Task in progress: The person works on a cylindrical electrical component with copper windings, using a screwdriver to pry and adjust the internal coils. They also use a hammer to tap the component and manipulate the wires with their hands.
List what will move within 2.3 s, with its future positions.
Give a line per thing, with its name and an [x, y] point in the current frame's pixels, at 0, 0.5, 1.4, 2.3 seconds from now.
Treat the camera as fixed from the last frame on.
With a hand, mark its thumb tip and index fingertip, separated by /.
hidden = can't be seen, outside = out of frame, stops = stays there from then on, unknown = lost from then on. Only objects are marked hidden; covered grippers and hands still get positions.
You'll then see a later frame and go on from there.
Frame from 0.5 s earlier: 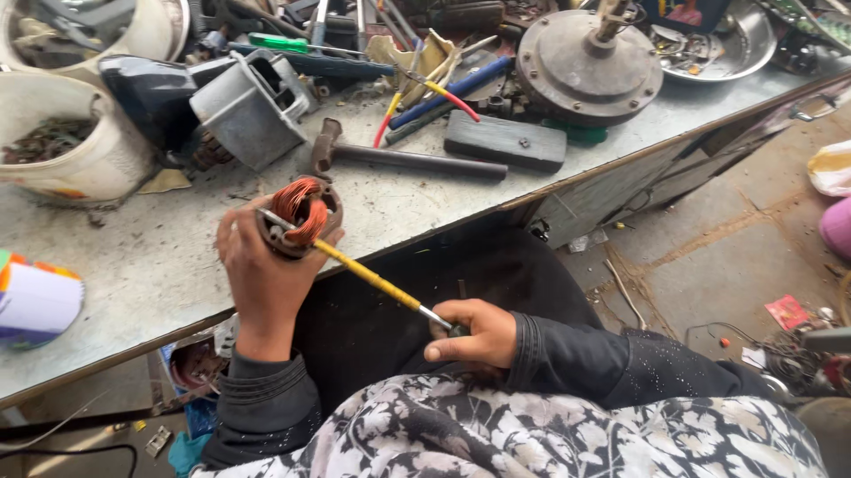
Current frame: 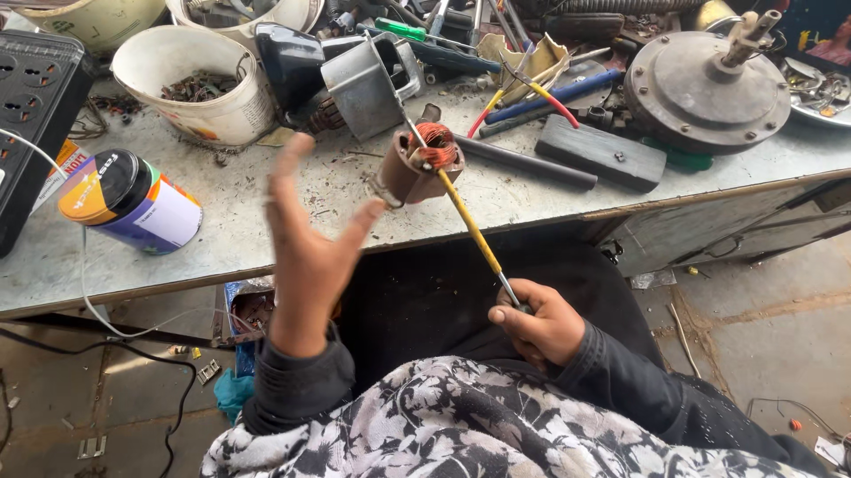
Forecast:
cylindrical motor stator with copper windings: [419, 163] [439, 147] [402, 184] [423, 173]
left hand: [392, 211]/[306, 142] [479, 177]/[404, 117] [418, 225]/[372, 150] [441, 200]/[397, 137]
right hand: [496, 311]/[510, 317] [491, 323]/[485, 297] [522, 306]/[514, 255] [521, 298]/[525, 261]

